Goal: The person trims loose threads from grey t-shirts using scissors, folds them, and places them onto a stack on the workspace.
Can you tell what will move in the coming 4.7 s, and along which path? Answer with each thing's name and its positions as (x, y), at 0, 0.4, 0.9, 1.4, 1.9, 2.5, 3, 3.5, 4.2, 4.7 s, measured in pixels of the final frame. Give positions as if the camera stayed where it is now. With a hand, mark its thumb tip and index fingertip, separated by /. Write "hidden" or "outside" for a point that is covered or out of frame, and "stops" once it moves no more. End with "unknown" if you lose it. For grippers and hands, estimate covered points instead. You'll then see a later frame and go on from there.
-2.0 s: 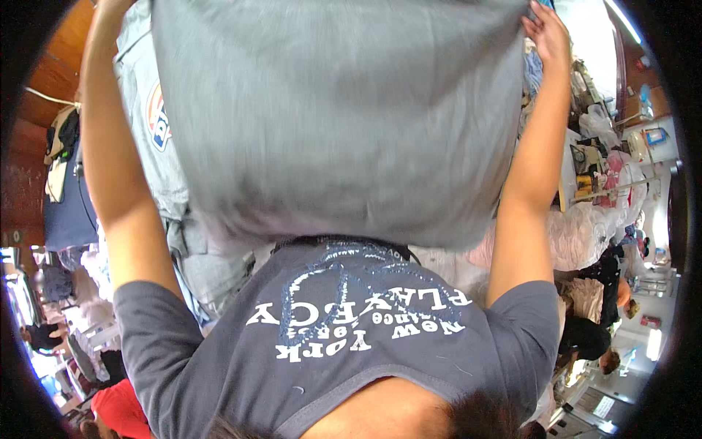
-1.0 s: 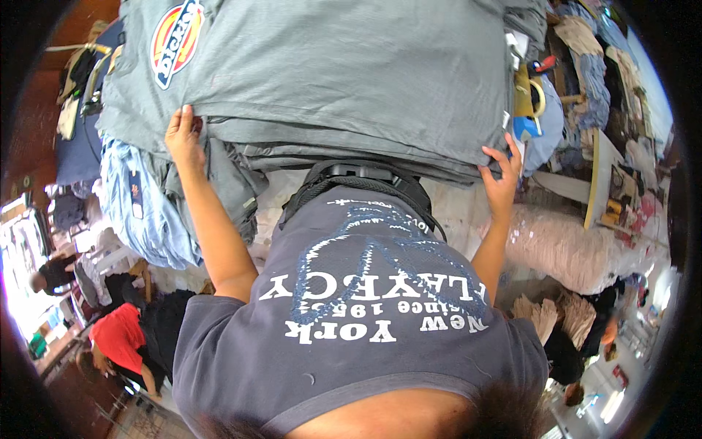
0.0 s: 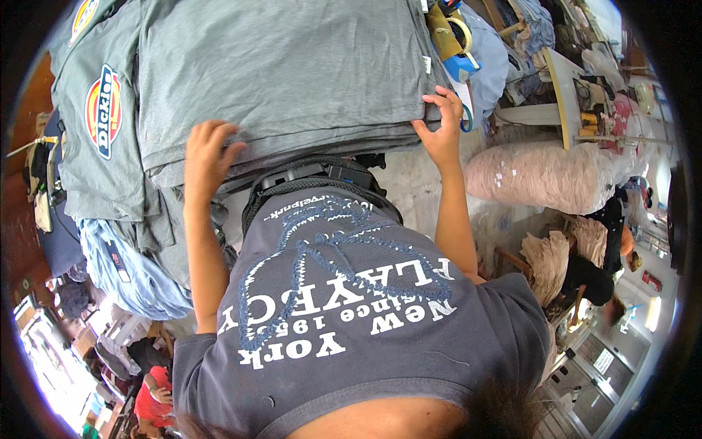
grey t-shirt: (285, 66) (281, 66) (254, 52) (253, 55) (255, 47) (256, 40) (257, 44) stops
blue-handled scissors: (465, 112) (465, 112) (465, 112) (456, 101) (466, 110) (346, 122) (353, 119) (339, 125) stops
left hand: (240, 145)/(234, 129) (242, 141)/(239, 135) (138, 112)/(134, 105) (267, 114)/(266, 107) (272, 100)/(277, 109) (259, 95)/(256, 83) (296, 106)/(278, 87) (286, 114)/(277, 100) (278, 106)/(270, 100) (276, 104)/(268, 97)
right hand: (417, 120)/(428, 101) (407, 117)/(417, 103) (353, 115)/(351, 107) (457, 114)/(465, 101) (460, 118)/(466, 95) (358, 142)/(353, 112) (363, 143)/(365, 112) (350, 152)/(352, 116) (344, 150)/(349, 113) (344, 149)/(347, 114)

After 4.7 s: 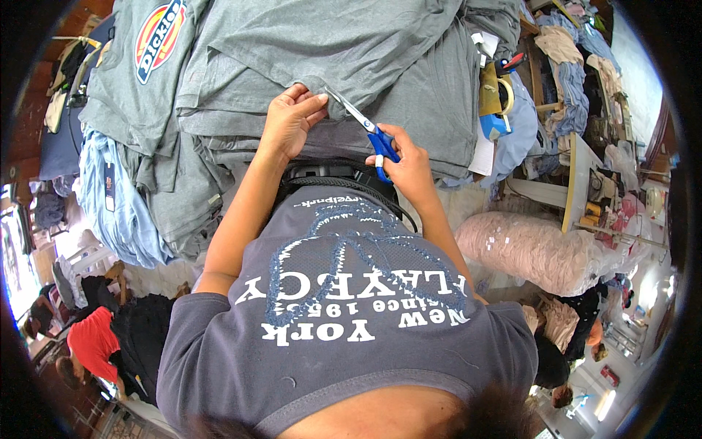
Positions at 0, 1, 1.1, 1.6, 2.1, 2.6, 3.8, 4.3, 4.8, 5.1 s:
grey t-shirt: (327, 40) (312, 69) (310, 70) (305, 67) (310, 67) (310, 67) (330, 58) (340, 70) (339, 67) (334, 60)
blue-handled scissors: (374, 133) (420, 140) (431, 142) (490, 179) (481, 151) (485, 156) (479, 160) stops
left hand: (327, 97)/(320, 88) (329, 119)/(329, 111) (327, 124)/(327, 116) (321, 130)/(322, 123) (340, 177)/(339, 153) (334, 177)/(335, 171) (229, 80)/(232, 57) (194, 70)/(201, 65) (205, 68)/(210, 50) (199, 75)/(212, 51)
right hand: (370, 161)/(384, 131) (408, 152)/(424, 130) (422, 151)/(440, 131) (482, 192)/(498, 179) (481, 163)/(488, 151) (487, 160)/(490, 150) (498, 160)/(494, 153) (507, 114)/(509, 114) (496, 106)/(500, 104) (419, 108)/(424, 99)

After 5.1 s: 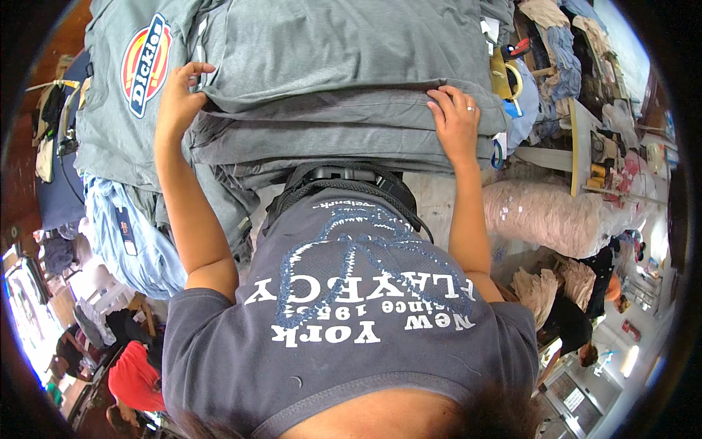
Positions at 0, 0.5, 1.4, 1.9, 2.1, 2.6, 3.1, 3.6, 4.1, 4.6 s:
grey t-shirt: (346, 64) (341, 61) (358, 96) (358, 96) (358, 96) (360, 99) (361, 95) (358, 94) (362, 93) (361, 83)
small piece of masking tape: hidden hidden hidden hidden hidden hidden hidden (506, 113) (476, 133) (423, 128)
left hand: (200, 100)/(209, 71) (202, 100)/(206, 92) (237, 122)/(234, 107) (325, 167)/(339, 159) (321, 163)/(333, 152) (310, 151)/(317, 144) (294, 126)/(299, 121) (294, 123)/(298, 118) (351, 145)/(369, 133) (386, 112)/(379, 112)
right hand: (436, 103)/(440, 93) (432, 104)/(437, 92) (445, 134)/(474, 119) (496, 173)/(497, 170) (514, 121)/(513, 118) (518, 95)/(509, 98) (522, 105)/(517, 106) (512, 110)/(510, 111) (480, 138)/(501, 123) (430, 134)/(444, 113)

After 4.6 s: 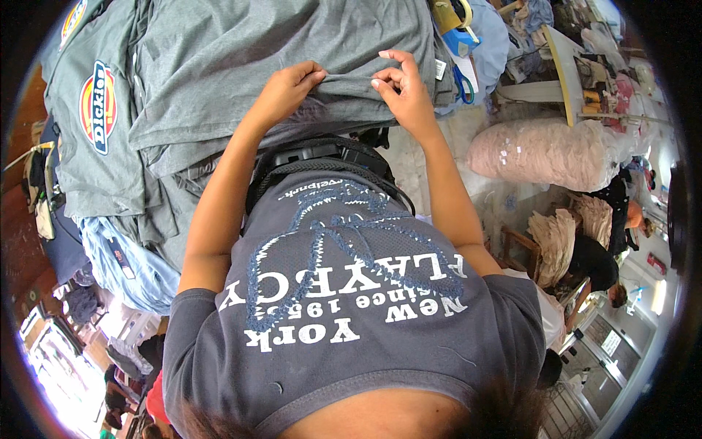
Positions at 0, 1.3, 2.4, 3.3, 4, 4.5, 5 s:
grey t-shirt: (291, 55) (280, 62) (287, 39) (279, 73) (275, 194) (352, 2) (407, 9)
small piece of masking tape: (376, 82) (353, 105) (352, 100) hidden hidden hidden hidden
left hand: (324, 75)/(320, 77) (288, 128)/(308, 117) (157, 80)/(151, 85) (143, 75)/(137, 85) unknown
right hand: (378, 84)/(387, 58) (352, 104)/(348, 74) (425, 15)/(439, 14) outside unknown

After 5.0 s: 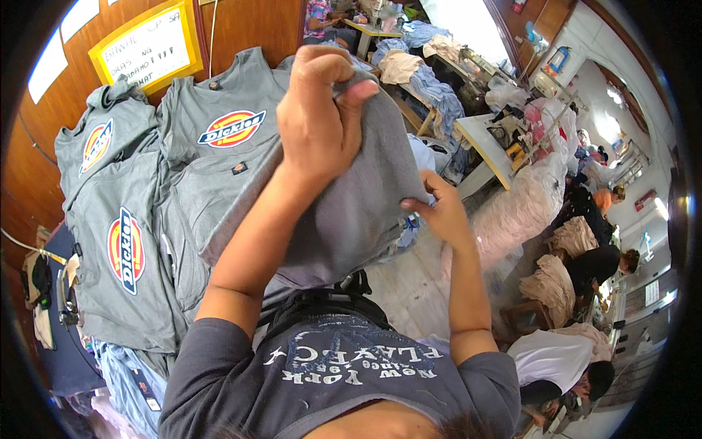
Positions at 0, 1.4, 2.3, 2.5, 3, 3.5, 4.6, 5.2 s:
grey t-shirt: (351, 187) (413, 52) hidden hidden hidden hidden hidden hidden
blue-handled scissors: (410, 225) (410, 225) (410, 225) (410, 225) (410, 225) (410, 225) (410, 225) (407, 211)
grey t-shirt: (219, 198) (219, 198) (219, 198) (270, 220) (271, 239) (263, 228) (250, 238) (254, 235)
left hand: (368, 73)/(339, 62) (288, 190)/(277, 171) (224, 290)/(203, 276) (199, 304)/(182, 294) (148, 302)/(146, 297) (46, 157)/(50, 159) (143, 302)/(145, 303) (206, 272)/(210, 270)
right hand: (408, 207)/(418, 185) (395, 51)/(402, 46) (394, 227)/(396, 208) (389, 220)/(395, 209) (429, 133)/(423, 134) (425, 24)/(417, 19) (373, 234)/(368, 231) (405, 202)/(404, 195)

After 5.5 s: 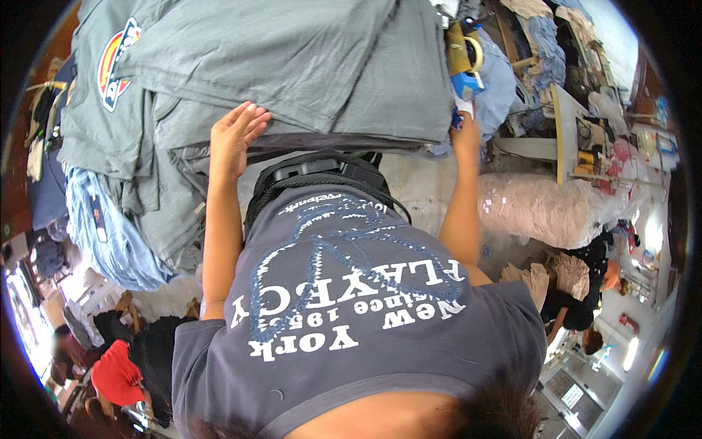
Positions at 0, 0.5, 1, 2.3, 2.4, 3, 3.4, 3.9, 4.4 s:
blue-handled scissors: (456, 116) (480, 125) (383, 138) (359, 125) (358, 125) (364, 130) (351, 122) (353, 123) (346, 121)
grey t-shirt: (269, 57) (274, 61) (274, 63) (279, 68) (278, 68) (278, 68) (278, 66) stops
left hand: (253, 106)/(256, 105) (296, 111)/(282, 106) (317, 116)/(306, 105) (314, 121)/(309, 111) (314, 121)/(309, 111) (310, 117)/(305, 110) (307, 116)/(300, 108) (295, 111)/(287, 106) (287, 108)/(280, 101)
right hand: (453, 127)/(461, 113) (474, 128)/(477, 109) (389, 166)/(393, 131) (369, 156)/(371, 119) (367, 155)/(369, 118) (372, 162)/(373, 125) (360, 156)/(363, 117) (363, 153)/(364, 117) (356, 148)/(355, 114)

